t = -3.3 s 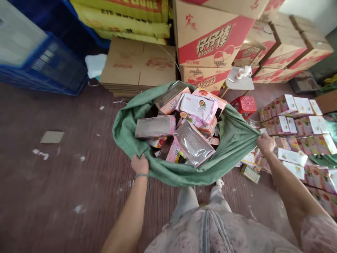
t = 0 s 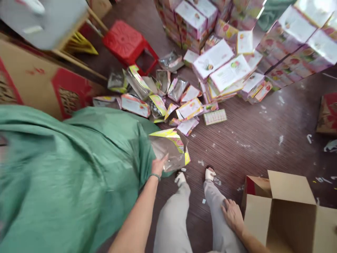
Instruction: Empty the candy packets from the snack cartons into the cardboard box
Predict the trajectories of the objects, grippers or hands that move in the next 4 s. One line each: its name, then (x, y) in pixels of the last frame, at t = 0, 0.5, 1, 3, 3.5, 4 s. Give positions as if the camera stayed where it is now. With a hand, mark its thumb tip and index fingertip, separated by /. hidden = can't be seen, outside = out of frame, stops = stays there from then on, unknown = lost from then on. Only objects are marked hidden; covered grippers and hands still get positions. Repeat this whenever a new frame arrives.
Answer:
empty lime-green and white snack carton: (170, 149) (152, 104) (166, 101) hidden hidden hidden
left hand: (168, 154)/(167, 157) (152, 110)/(147, 111) (168, 111)/(160, 108) unknown

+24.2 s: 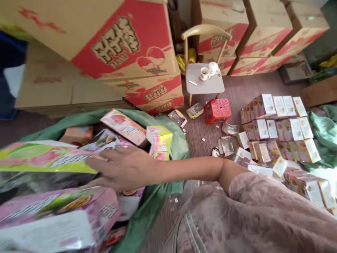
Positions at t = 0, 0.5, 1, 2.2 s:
bunch of empty green and purple snack cartons: (53, 186) (168, 128) hidden hidden
empty yellow-green carton with clear window: (195, 110) (195, 110) (195, 110) (195, 125)
right hand: (82, 185)/(87, 163) (243, 126)/(241, 128) (212, 124)/(211, 125) (199, 132)/(198, 134)

